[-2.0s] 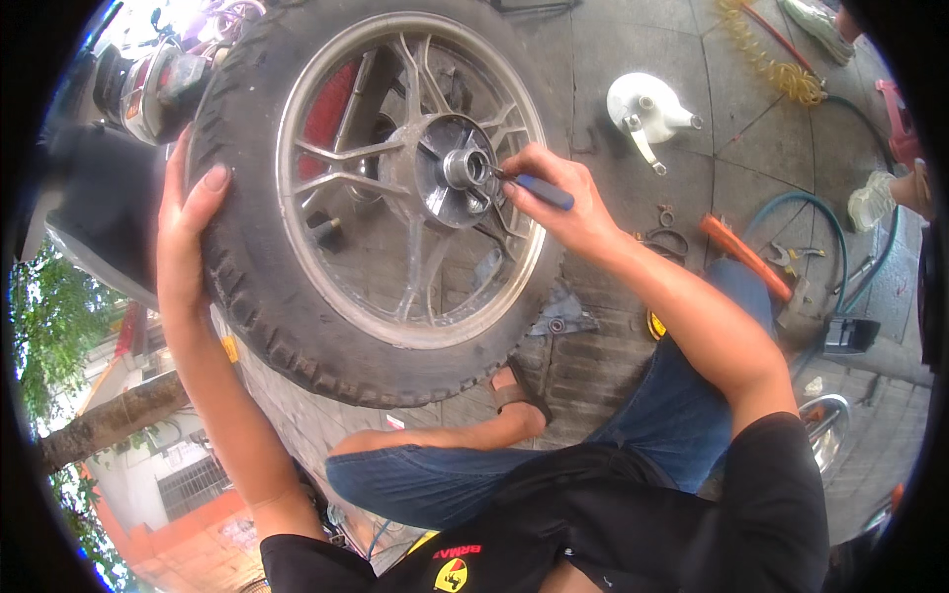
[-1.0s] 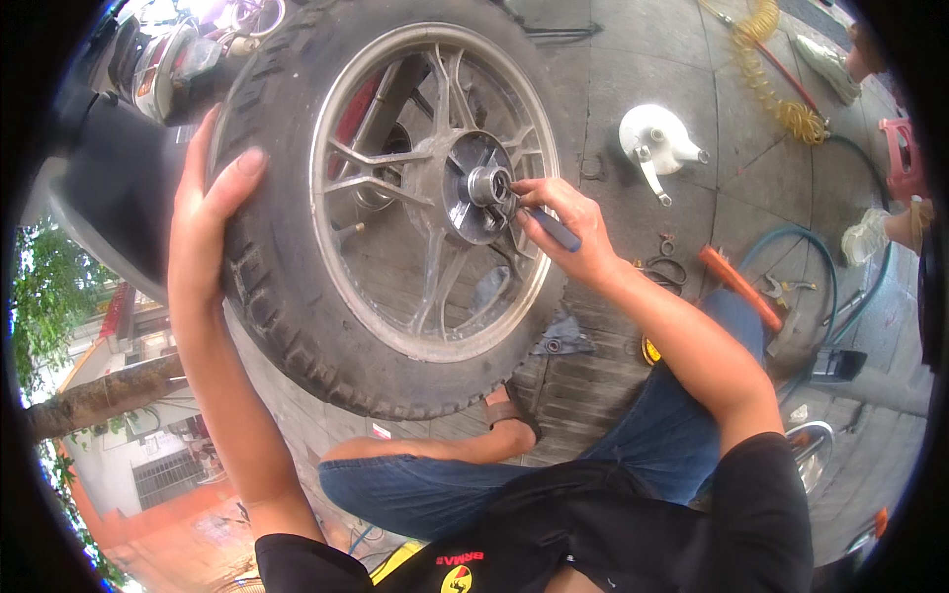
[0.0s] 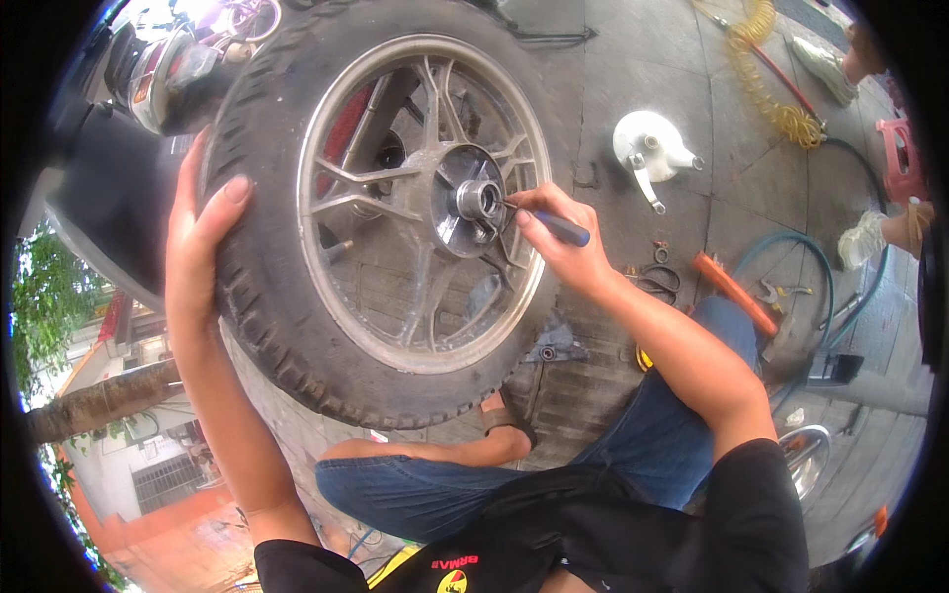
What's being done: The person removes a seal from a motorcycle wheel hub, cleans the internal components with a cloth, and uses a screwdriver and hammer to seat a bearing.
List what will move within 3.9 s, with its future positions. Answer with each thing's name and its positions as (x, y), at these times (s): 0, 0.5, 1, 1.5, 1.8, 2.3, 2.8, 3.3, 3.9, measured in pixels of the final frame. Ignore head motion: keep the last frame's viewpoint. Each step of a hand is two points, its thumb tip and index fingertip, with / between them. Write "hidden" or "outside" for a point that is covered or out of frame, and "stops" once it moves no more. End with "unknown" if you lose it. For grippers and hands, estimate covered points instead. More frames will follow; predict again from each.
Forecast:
motorcycle wheel with tire: (411, 203) (393, 213) (411, 204) (411, 201) (414, 202) (399, 227) (405, 235) (406, 228) (422, 218)
blue-handled screwdriver: (546, 221) (542, 232) (539, 234) (533, 230) (533, 235) (542, 223) (529, 227) (522, 232) (511, 230)
left hand: (242, 182)/(214, 135) (243, 182)/(218, 135) (240, 186)/(219, 138) (236, 192)/(217, 145) (239, 190)/(220, 145) (233, 177)/(216, 131) (231, 190)/(218, 124) (225, 188)/(213, 130) (217, 190)/(208, 129)
right hand: (520, 216)/(520, 203) (518, 228)/(521, 213) (511, 226)/(517, 214) (510, 227)/(512, 214) (510, 227)/(517, 220) (516, 214)/(520, 204) (509, 222)/(516, 207) (505, 230)/(511, 216) (494, 227)/(499, 209)

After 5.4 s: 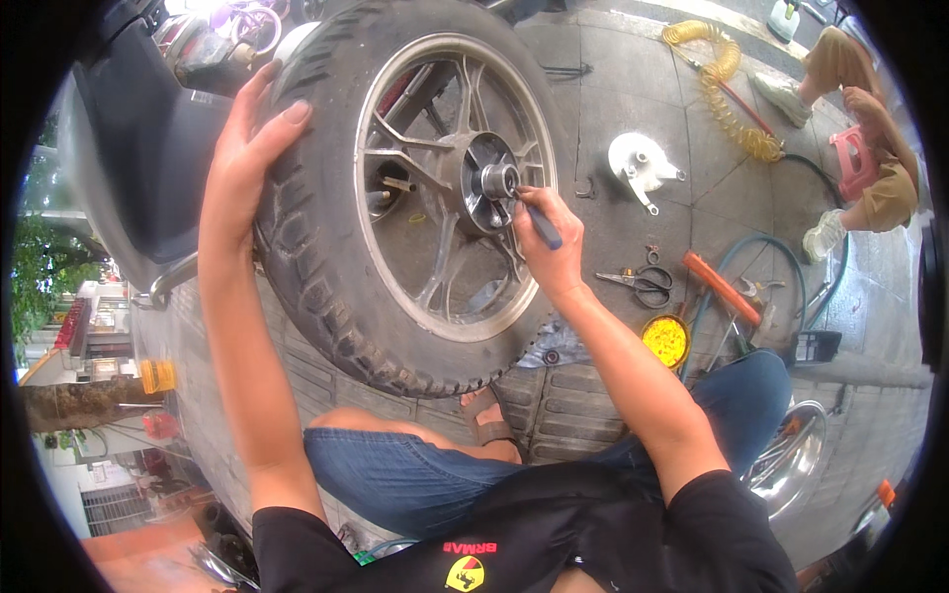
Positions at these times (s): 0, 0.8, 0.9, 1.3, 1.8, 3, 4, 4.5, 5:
motorcycle wheel with tire: hidden (445, 183) (450, 180) (429, 186) (427, 188) (432, 184) stops
blue-handled screwdriver: (537, 219) (535, 225) (539, 226) (557, 219) (495, 242) (470, 214) (469, 207) stops
right hand: (522, 211)/(527, 199) (521, 217)/(526, 204) (521, 216)/(527, 205) (532, 210)/(531, 212) (481, 272)/(479, 236) (470, 227)/(469, 220) stops

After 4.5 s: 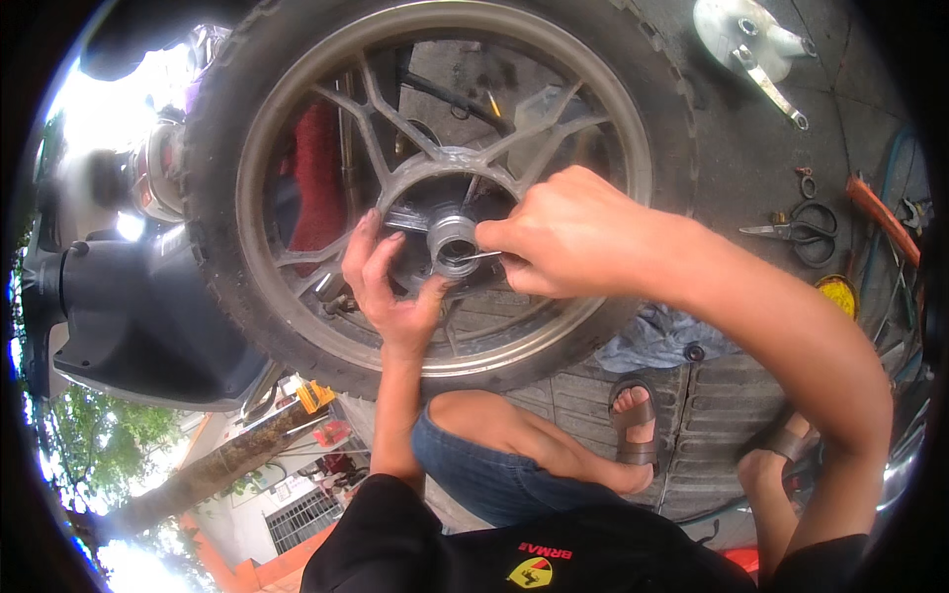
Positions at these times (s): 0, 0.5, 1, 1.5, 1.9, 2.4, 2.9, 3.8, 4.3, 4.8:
blue-handled screwdriver: (495, 252) (494, 252) (490, 251) (489, 257) (585, 317) (646, 357) (678, 379) (657, 396) stops
blue-grey cloth rag: (660, 338) (660, 338) (660, 338) (660, 338) (660, 338) (660, 338) (660, 338) (659, 329) (635, 357) (635, 357)
left hand: (458, 273)/(394, 232) (464, 271)/(399, 226) (465, 270)/(404, 225) (473, 270)/(416, 225) (483, 255)/(465, 231) (498, 237)/(497, 224) (480, 222)/(474, 211) (478, 242)/(468, 228) (482, 277)/(467, 259) (537, 257)/(500, 221)
right hand: (521, 260)/(515, 244) (518, 261)/(515, 245) (524, 257)/(527, 243) (526, 258)/(537, 233) (700, 308)/(705, 302) (674, 359)/(681, 344) (684, 368)/(693, 355) (678, 363)/(676, 344) (628, 271)/(640, 252) (497, 184)/(531, 161)

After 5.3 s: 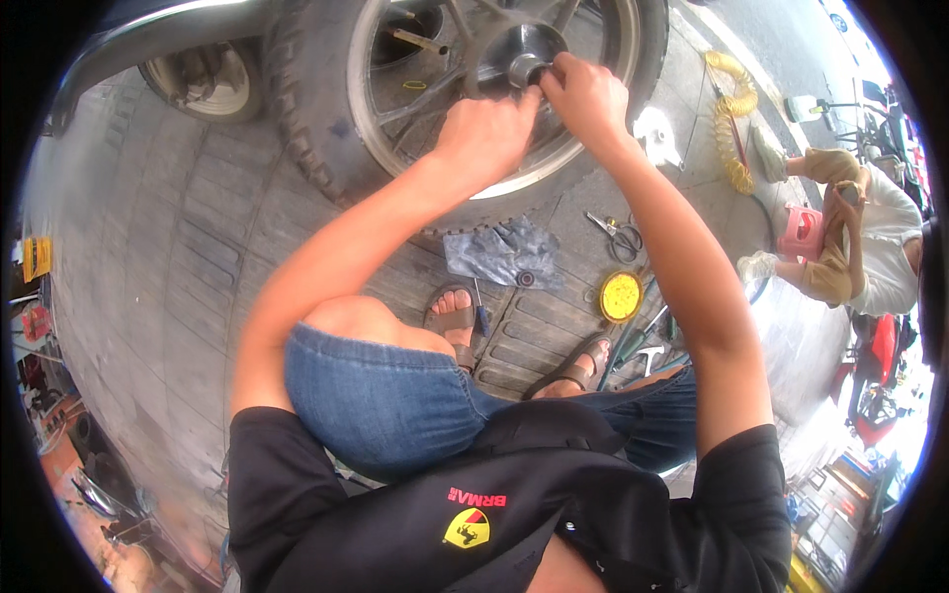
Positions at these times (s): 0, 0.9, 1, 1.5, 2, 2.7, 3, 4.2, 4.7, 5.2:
small round wheel bearing: (525, 279) (523, 264) (522, 264) (557, 115) (543, 75) (533, 75) (525, 75) (515, 70) (524, 72) (537, 78)
left hand: (524, 133)/(529, 94) (475, 223)/(479, 202) (469, 223)/(476, 204) (476, 215)/(479, 196) (474, 224)/(480, 201) (504, 76)/(516, 53) (503, 71)/(511, 53) (495, 66)/(499, 47) (503, 74)/(512, 57) (521, 90)/(527, 58)
right hand: (545, 75)/(559, 78) (520, 284)/(520, 269) (521, 287)/(520, 269) (544, 128)/(563, 106) (532, 96)/(550, 70) (526, 80)/(528, 73) (518, 81)/(518, 74) (502, 80)/(500, 74) (507, 82)/(506, 78) (517, 88)/(517, 81)

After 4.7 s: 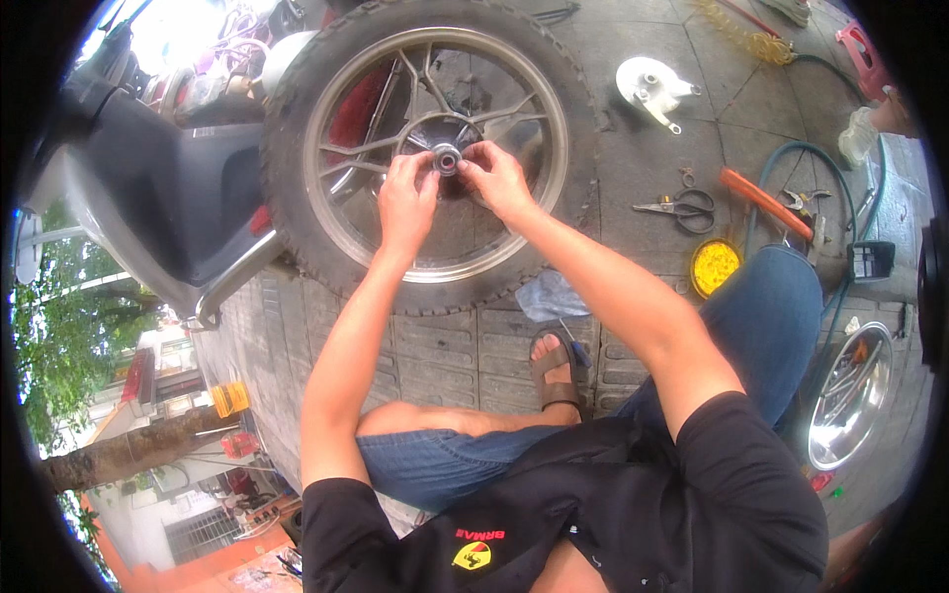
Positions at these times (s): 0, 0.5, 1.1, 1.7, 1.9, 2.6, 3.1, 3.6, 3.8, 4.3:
small round wheel bearing: (446, 160) (456, 157) (451, 160) (449, 157) (450, 153) (449, 158) (449, 161) (566, 183) (554, 207) (463, 162)
left hand: (435, 175)/(432, 157) (452, 176)/(439, 149) (452, 179)/(434, 150) (284, 221)/(271, 209) (283, 209)/(269, 199) (300, 213)/(279, 200) (301, 217)/(281, 203) (299, 216)/(278, 201) (296, 217)/(278, 203) (411, 185)/(397, 161)
right hand: (460, 166)/(464, 159) (471, 163)/(473, 154) (567, 266)/(572, 257) (462, 190)/(454, 157) (468, 188)/(459, 157) (464, 184)/(459, 146) (465, 173)/(446, 151) (554, 193)/(571, 168) (545, 215)/(559, 189) (468, 177)/(473, 143)

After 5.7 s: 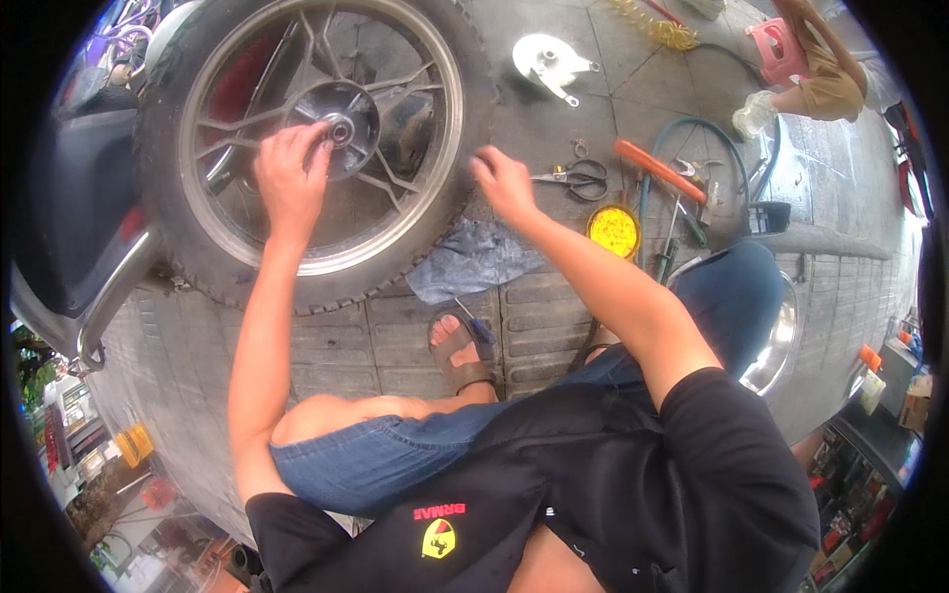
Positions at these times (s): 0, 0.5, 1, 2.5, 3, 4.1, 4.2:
small round wheel bearing: (340, 132) (344, 131) (329, 130) (317, 131) (331, 124) (354, 125) (354, 125)
steel claw hammer: hidden (692, 282) (692, 282) (692, 282) (696, 277) (391, 160) (390, 160)
left hand: (328, 144)/(324, 125) (327, 141)/(320, 120) (316, 138)/(313, 126) (304, 123)/(300, 120) (318, 142)/(310, 124) (344, 129)/(337, 111) (344, 130)/(337, 112)
right hand: (469, 163)/(474, 156) (485, 262)/(483, 248) (701, 229)/(700, 234) (678, 252)/(684, 253) (687, 297)/(691, 292) (401, 189)/(413, 188) (401, 188)/(414, 188)

